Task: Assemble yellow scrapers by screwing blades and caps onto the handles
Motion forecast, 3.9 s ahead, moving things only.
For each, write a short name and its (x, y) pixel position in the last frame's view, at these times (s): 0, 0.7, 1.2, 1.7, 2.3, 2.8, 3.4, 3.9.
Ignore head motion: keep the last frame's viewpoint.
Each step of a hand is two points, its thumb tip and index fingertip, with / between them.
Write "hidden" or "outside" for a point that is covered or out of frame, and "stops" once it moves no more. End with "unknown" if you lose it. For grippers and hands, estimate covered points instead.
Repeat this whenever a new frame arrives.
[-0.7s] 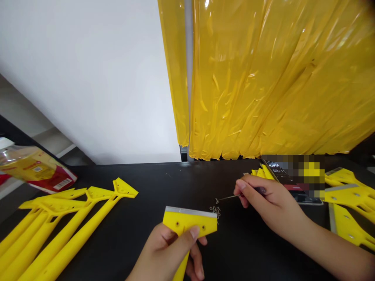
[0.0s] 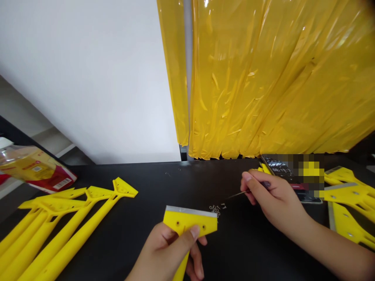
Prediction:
small red-handled screwdriver: (248, 190) (249, 198) (248, 198) (251, 200) (252, 202) (258, 213) (269, 201) (269, 201)
small silver screw: hidden hidden hidden (226, 210) (229, 213) (239, 214) (252, 217) (252, 217)
right hand: (244, 174)/(245, 195) (242, 179)/(247, 203) (240, 180)/(245, 202) (243, 181)/(249, 204) (244, 183)/(253, 208) (243, 201)/(253, 222) (251, 183)/(278, 207) (251, 181)/(273, 205)

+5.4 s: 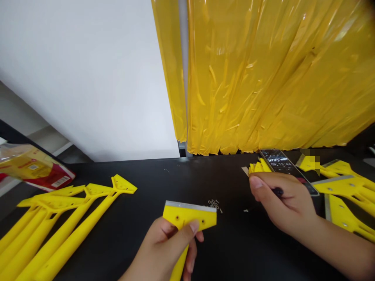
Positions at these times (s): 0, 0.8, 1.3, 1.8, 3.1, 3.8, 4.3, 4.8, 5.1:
yellow scraper with metal blade: (186, 229) (189, 231) (193, 238) (194, 240) (192, 238) (185, 231) (180, 223) stops
small red-handled screwdriver: (267, 197) (271, 205) (261, 225) (258, 227) (250, 251) (233, 230) (228, 229) (226, 220) (229, 225)
small silver screw: (246, 211) (232, 234) (214, 236) (211, 238) (208, 235) (199, 221) (193, 215) (192, 214) (193, 216)
left hand: (198, 217)/(200, 242) (201, 219)/(199, 245) (207, 227)/(205, 254) (210, 231)/(206, 260) (206, 226)/(206, 256) (198, 215)/(200, 241) (193, 212)/(192, 230) stops
right hand: (250, 179)/(265, 204) (276, 173)/(268, 202) (262, 226)/(259, 234) (259, 232)/(256, 238) outside (246, 231)/(238, 233) (236, 233)/(243, 236) (231, 228)/(236, 229) (232, 230)/(240, 238)

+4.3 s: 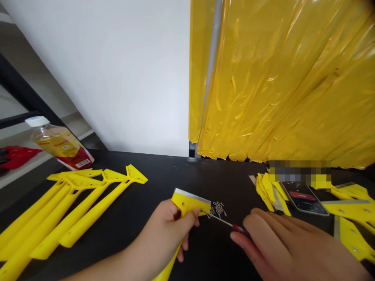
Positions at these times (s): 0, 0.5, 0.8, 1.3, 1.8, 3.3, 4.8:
yellow scraper with metal blade: (186, 216) (185, 215) (186, 217) (185, 217) (185, 217) (184, 214) (177, 199)
small red-handled screwdriver: (234, 227) (232, 219) (235, 224) (233, 219) (233, 221) (231, 216) (234, 194)
small silver screw: (201, 210) (200, 208) (201, 211) (200, 210) (200, 209) (199, 207) (191, 184)
left hand: (200, 209)/(197, 225) (199, 208)/(195, 223) (200, 210)/(195, 225) (201, 210)/(196, 225) (200, 208)/(195, 224) (199, 204)/(195, 220) (189, 184)/(189, 192)
right hand: (242, 230)/(248, 236) (237, 226)/(241, 229) (238, 228)/(244, 238) (251, 221)/(237, 226) (237, 222)/(242, 233) (236, 221)/(241, 233) (245, 207)/(237, 211)

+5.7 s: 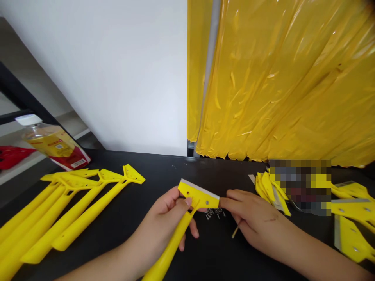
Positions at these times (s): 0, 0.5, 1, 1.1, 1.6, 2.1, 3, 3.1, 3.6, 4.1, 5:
yellow scraper with metal blade: (187, 219) (213, 258) (220, 259) (216, 253) (211, 251) (205, 248) (202, 241) (200, 242) (193, 235) (184, 212) (183, 212)
small red-handled screwdriver: (239, 225) (241, 206) (252, 217) (253, 217) (250, 216) (249, 215) (244, 213) (244, 213) (248, 188) (240, 187) (249, 212)
small silver screw: (207, 203) (236, 265) (244, 266) (240, 259) (236, 252) (233, 248) (229, 237) (229, 236) (221, 224) (204, 193) (203, 193)
left hand: (197, 196)/(199, 201) (220, 239)/(223, 251) (223, 241)/(225, 251) (221, 237)/(223, 248) (215, 231)/(209, 223) (214, 228)/(208, 220) (210, 218)/(204, 221) (209, 217)/(203, 222) (203, 211)/(199, 216) (192, 190)/(185, 198) (190, 190)/(186, 197)
right hand: (238, 210)/(217, 210) (228, 197)/(227, 203) (226, 223)/(225, 234) (228, 220)/(218, 227) (230, 221)/(212, 225) (228, 218)/(210, 218) (223, 214)/(209, 220) (222, 214)/(211, 222) (237, 187)/(235, 187) (236, 191)/(237, 190) (252, 215)/(244, 201)

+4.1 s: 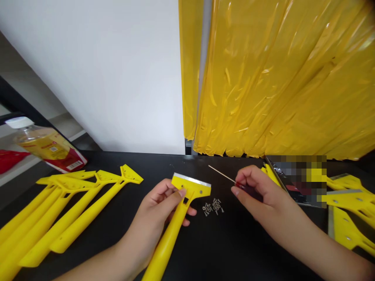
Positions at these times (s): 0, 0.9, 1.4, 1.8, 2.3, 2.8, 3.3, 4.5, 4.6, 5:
yellow scraper with metal blade: (181, 211) (181, 211) (180, 212) (181, 212) (182, 214) (182, 216) stops
small red-handled screwdriver: (237, 183) (245, 208) (242, 206) (243, 206) (243, 205) (243, 204) (247, 202) (249, 189) stops
small silver screw: (201, 191) (200, 191) (201, 192) (201, 193) (202, 194) (202, 196) (203, 198) stops
small silver screw: hidden hidden hidden hidden hidden hidden (222, 210) (227, 199) (228, 200) (228, 202)
left hand: (189, 188)/(182, 197) (187, 189)/(183, 196) (188, 188)/(183, 196) (187, 189)/(185, 196) (188, 190)/(188, 196) (191, 192)/(190, 197) (191, 194)/(190, 198) stops
right hand: (233, 188)/(234, 186) (249, 211)/(240, 198) (244, 210)/(234, 200) (246, 210)/(234, 201) (246, 209)/(235, 202) (247, 207)/(235, 201) (252, 202)/(242, 193) (248, 190)/(240, 178) stops

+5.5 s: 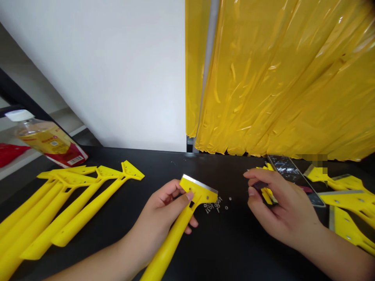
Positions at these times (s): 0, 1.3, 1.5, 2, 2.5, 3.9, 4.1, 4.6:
yellow scraper with metal blade: (186, 215) (202, 254) (202, 253) (202, 250) (204, 252) (204, 255) (203, 252) (204, 256)
small red-handled screwdriver: (253, 187) (257, 206) (257, 207) (256, 204) (254, 204) (257, 209) stops
small silver screw: (207, 197) (234, 261) (235, 260) (234, 253) (236, 257) (236, 260) (236, 257) (237, 261)
small silver screw: (230, 198) (210, 224) (210, 223) (210, 221) (211, 224) (212, 225) stops
left hand: (196, 192)/(193, 197) (211, 228)/(214, 231) (210, 227)/(214, 230) (210, 225)/(214, 227) (214, 228)/(216, 230) (215, 230)/(219, 231) (213, 230)/(217, 231) (216, 232)/(217, 234)
right hand: (253, 190)/(244, 178) (263, 207)/(260, 196) (263, 207)/(262, 196) (260, 205)/(260, 192) (260, 206)/(259, 194) (263, 210)/(261, 197) stops

